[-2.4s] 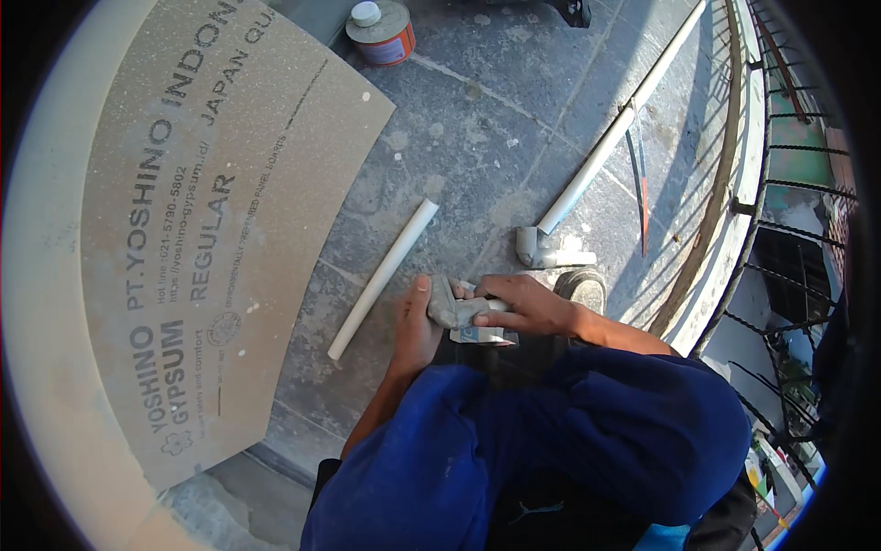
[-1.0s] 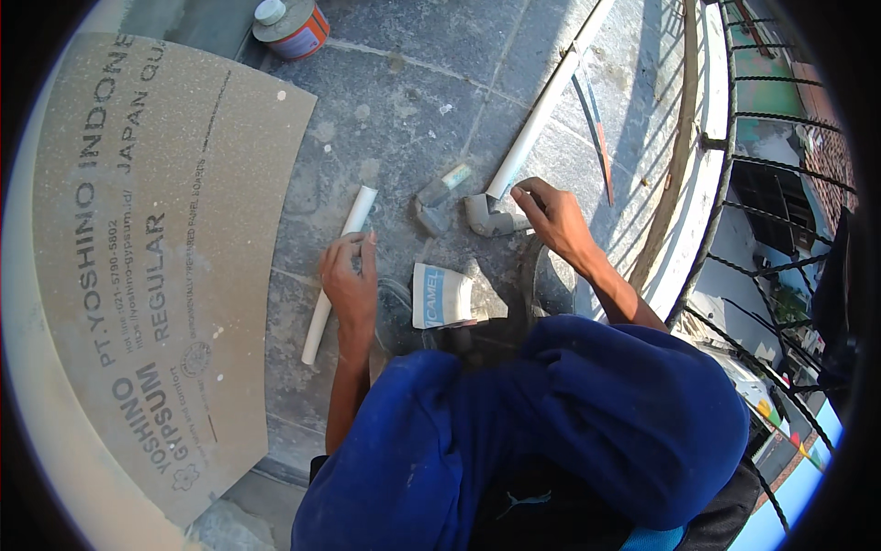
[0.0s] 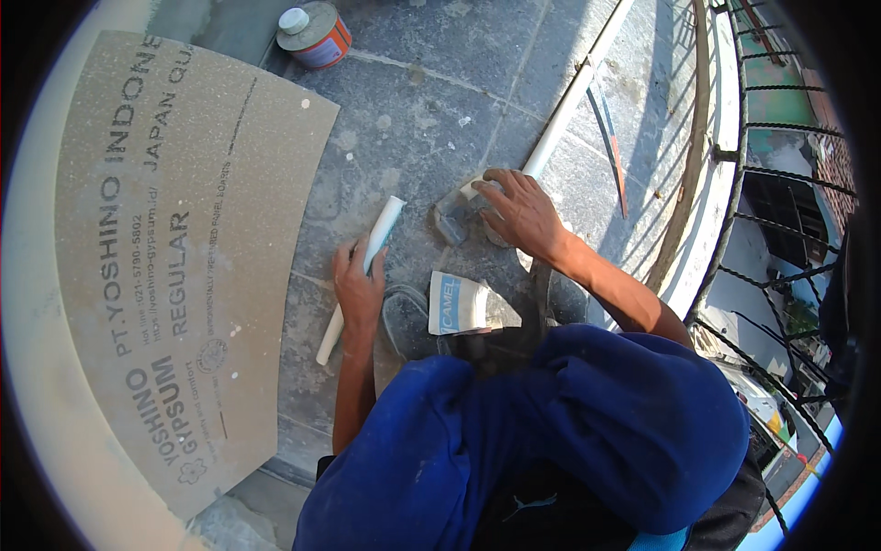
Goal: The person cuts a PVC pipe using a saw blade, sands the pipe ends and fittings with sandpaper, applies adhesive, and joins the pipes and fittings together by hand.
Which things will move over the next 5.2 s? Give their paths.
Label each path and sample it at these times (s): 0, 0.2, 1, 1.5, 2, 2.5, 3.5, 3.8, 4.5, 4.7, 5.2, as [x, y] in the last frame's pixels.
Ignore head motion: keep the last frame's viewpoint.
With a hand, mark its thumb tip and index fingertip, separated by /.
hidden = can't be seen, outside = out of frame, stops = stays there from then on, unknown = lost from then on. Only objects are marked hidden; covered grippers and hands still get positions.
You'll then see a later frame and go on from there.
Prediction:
grey PVC elbow fitting with cream pipe stub: [452, 211] [452, 211] [452, 211] [452, 211] [452, 211] [450, 201] [455, 239] [457, 238] [456, 238] [456, 238] [464, 239]
left hand: [381, 252]/[364, 237] [387, 253]/[373, 236] [376, 242]/[358, 231] [387, 243]/[368, 225] [455, 231]/[435, 204] [453, 213]/[435, 190] [453, 244]/[437, 219] [456, 241]/[441, 224] [451, 238]/[448, 228] [450, 238]/[447, 228] [456, 243]/[450, 241]
right hand: [487, 214]/[480, 189] [479, 207]/[469, 179] [600, 178]/[609, 167] [511, 324]/[508, 305] [500, 323]/[484, 309] [515, 276]/[519, 266] [468, 289]/[471, 229] [468, 284]/[473, 226] [471, 277]/[475, 234] [470, 277]/[474, 233] [472, 269]/[480, 230]

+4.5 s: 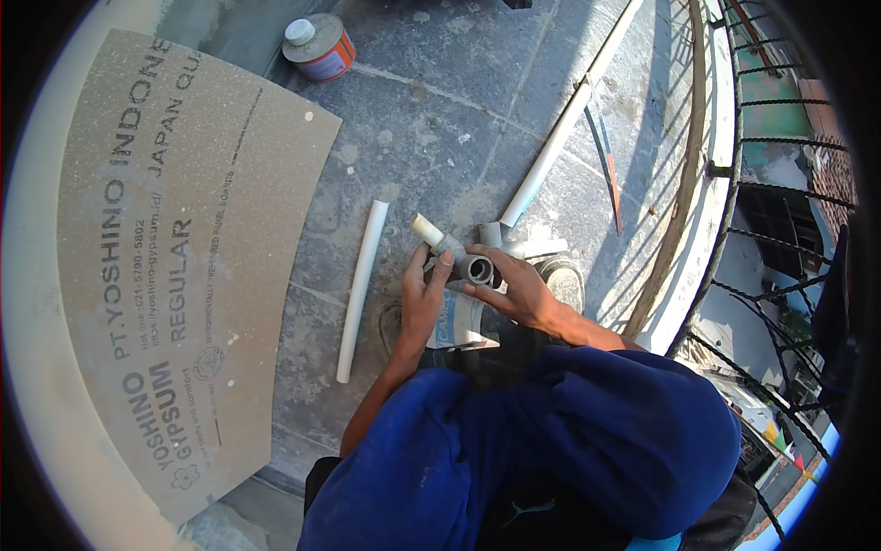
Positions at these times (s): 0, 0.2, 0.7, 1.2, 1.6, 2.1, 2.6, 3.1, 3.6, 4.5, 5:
short white PVC pipe: [359, 289] [359, 289] [359, 289] [357, 278] [362, 291] [351, 322] [354, 312] [345, 321] [361, 324] stops
metal adhesive can with orange label: [319, 50] [319, 50] [319, 50] [319, 50] [319, 50] [319, 50] [319, 50] [319, 50] [335, 53] [491, 193] [487, 224]
white can cap with applicator brush: [299, 32] [299, 32] [299, 32] [299, 32] [299, 32] [299, 32] [299, 32] [299, 32] [318, 28] [487, 171] [470, 208]
left hand: [449, 253]/[447, 244] [448, 253]/[445, 243] [454, 258]/[448, 256] [374, 243]/[354, 224] [381, 260]/[362, 241] [390, 263]/[372, 243] [400, 260]/[379, 238] [386, 261]/[367, 244] [440, 266]/[416, 240] [531, 212]/[460, 160] [531, 245]/[468, 179]
right hand: [469, 292]/[473, 249] [467, 292]/[472, 248] [469, 284]/[478, 246] [467, 271]/[474, 241] [463, 269]/[467, 236] [463, 281]/[466, 250] [486, 275]/[475, 246] [432, 72]/[418, 45] [335, 68]/[321, 6] [494, 172]/[504, 142] [510, 208]/[483, 184]

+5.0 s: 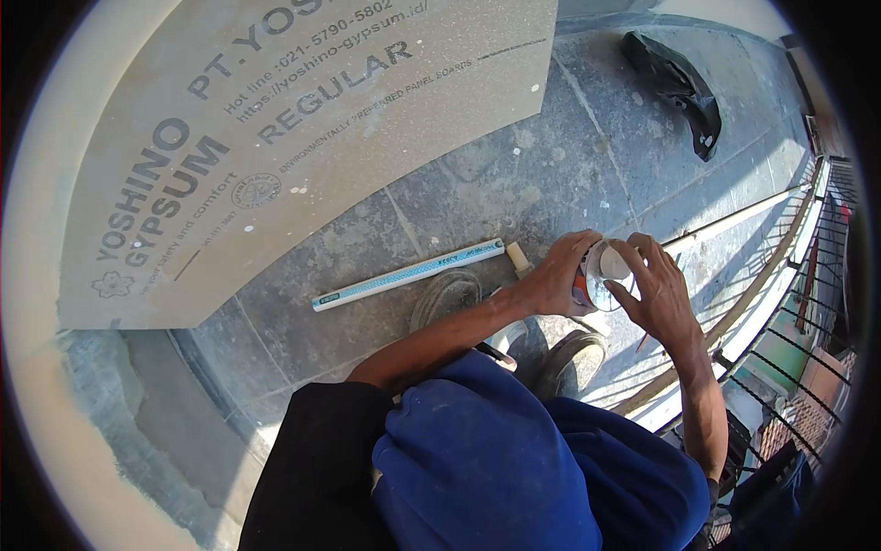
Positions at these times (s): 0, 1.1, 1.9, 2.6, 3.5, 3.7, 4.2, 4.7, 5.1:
short white PVC pipe: [409, 274] [409, 274] [405, 273] [423, 273] [479, 229] [483, 229] [491, 230] stops
metal adhesive can with orange label: [595, 278] [590, 222] stops
white can cap with applicator brush: [615, 262] [641, 216] [649, 237] [655, 244] [652, 246] [659, 250] [669, 268] [655, 265] [662, 273]
left hand: [595, 315]/[601, 238] [586, 255]/[584, 185] [471, 262]/[469, 239] [469, 269]/[472, 238] [521, 233]/[519, 211] [524, 232]/[522, 216] [536, 238]/[532, 234] [535, 251]/[533, 232] [528, 265]/[548, 233]
right hand: [619, 281]/[619, 252] [632, 233]/[643, 201] [635, 246]/[654, 228] [635, 256]/[653, 234] [635, 254]/[648, 240] [644, 258]/[651, 243] [648, 282]/[656, 252] [628, 286]/[639, 248] [631, 291]/[645, 253]

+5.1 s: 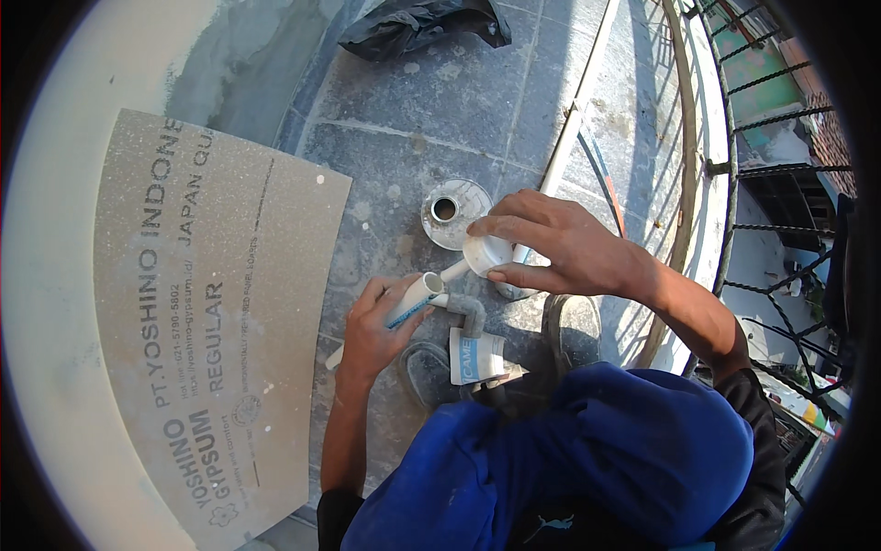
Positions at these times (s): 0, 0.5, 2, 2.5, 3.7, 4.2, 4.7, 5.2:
short white PVC pipe: [391, 315] [394, 324] [414, 353] [413, 344] [414, 342] [410, 344] [363, 342] [357, 343]
white can cap with applicator brush: [486, 252] [491, 273] [488, 295] [492, 300] [509, 304] [503, 297] [519, 212] [455, 201]
left hand: [429, 313]/[418, 278] [433, 320]/[424, 292] [457, 343]/[445, 317] [449, 338]/[436, 309] [456, 344]/[446, 320] [450, 339]/[446, 322] [394, 298]/[376, 286] [417, 297]/[398, 304]
right hand: [497, 277]/[476, 234] [491, 300]/[486, 251] [487, 309]/[494, 274] [516, 322]/[483, 300] [532, 326]/[492, 311] [527, 323]/[490, 292] [523, 229]/[511, 197] [476, 212]/[445, 193]

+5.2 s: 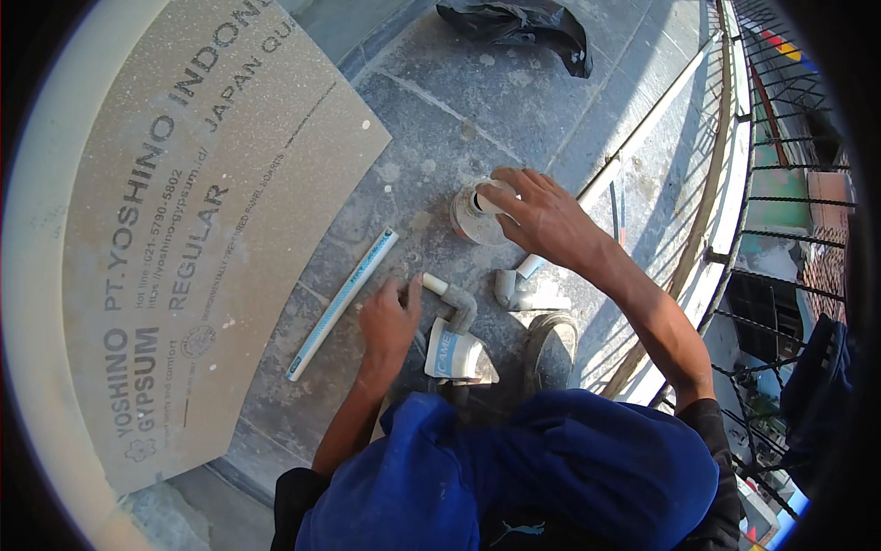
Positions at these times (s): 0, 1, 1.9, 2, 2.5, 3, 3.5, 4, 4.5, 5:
grey PVC elbow fitting with cream pipe stub: [457, 299] [428, 281] [450, 236] [456, 233] [463, 225] [463, 219] [462, 229] [464, 233] [464, 230] [457, 238]
white can cap with applicator brush: [496, 197] [526, 200] [558, 215] [548, 219] [539, 233] [549, 235] [548, 246] [559, 237] [566, 257] [577, 268]
left hand: [414, 277]/[391, 278] [447, 295]/[431, 284] [442, 236]/[445, 231] [446, 231]/[453, 227] [442, 220]/[470, 223] [466, 232]/[451, 212] [423, 218]/[470, 225] [436, 226]/[494, 229] [425, 215]/[460, 223] [425, 218]/[481, 227]
right hand: [510, 215]/[489, 186] [518, 216]/[525, 180] [546, 231]/[560, 199] [536, 240]/[553, 203] [528, 254]/[549, 217] [534, 258]/[557, 218] [531, 269]/[558, 237] [541, 259]/[573, 228] [545, 276]/[572, 248] [551, 288]/[574, 267]

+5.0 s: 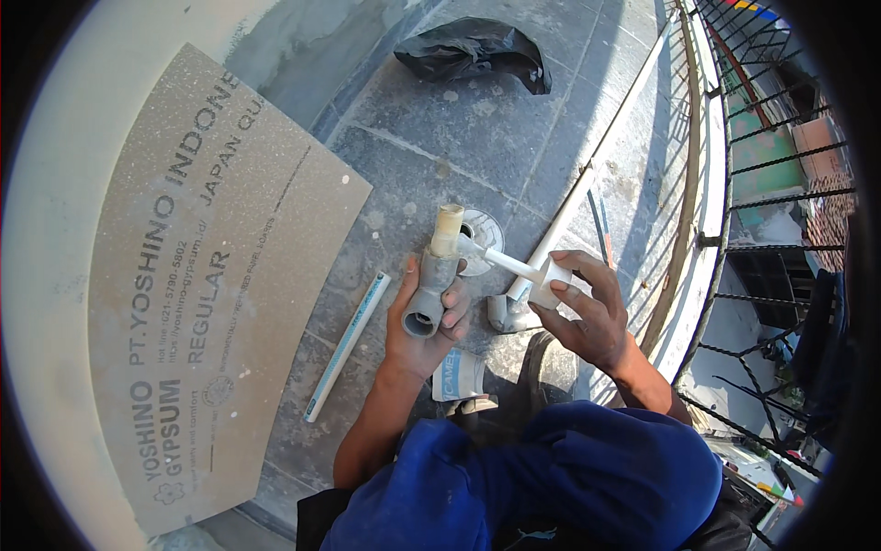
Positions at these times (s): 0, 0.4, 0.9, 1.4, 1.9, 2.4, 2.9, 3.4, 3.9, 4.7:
grey PVC elbow fitting with cream pipe stub: [436, 273] [431, 283] [440, 279] [441, 273] [433, 280] [437, 288] [433, 306] [427, 300] [432, 296] [435, 288]
white can cap with applicator brush: [549, 282] [557, 278] [546, 314] [565, 300] [559, 309] [586, 294] [547, 297] [530, 291] [544, 308] [522, 275]
left hand: [406, 258]/[458, 258] [404, 263]/[460, 269] [400, 269]/[444, 262] [448, 301]/[416, 259] [446, 304]/[408, 267] [436, 316]/[411, 268] [387, 300]/[446, 284] [399, 291]/[451, 282] [406, 285]/[452, 283] [405, 282]/[441, 276]
right hand: [530, 304]/[544, 282] [549, 301]/[547, 287] [543, 339]/[533, 327] [569, 309]/[570, 274] [560, 312]/[572, 288] [574, 312]/[592, 270] [537, 333]/[541, 301] [537, 324]/[532, 303] [543, 339]/[536, 321] [518, 306]/[526, 285]

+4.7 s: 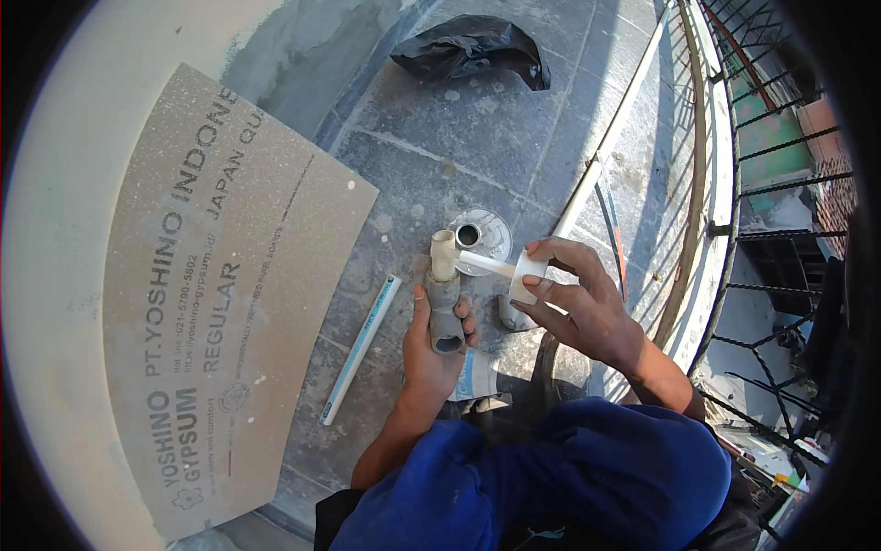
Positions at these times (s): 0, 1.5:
grey PVC elbow fitting with cream pipe stub: [443, 292] [440, 272]
white can cap with applicator brush: [527, 277] [535, 241]
left hand: [413, 287]/[448, 279] [449, 293]/[438, 271]
right hand: [524, 308]/[530, 287] [528, 262]/[533, 219]

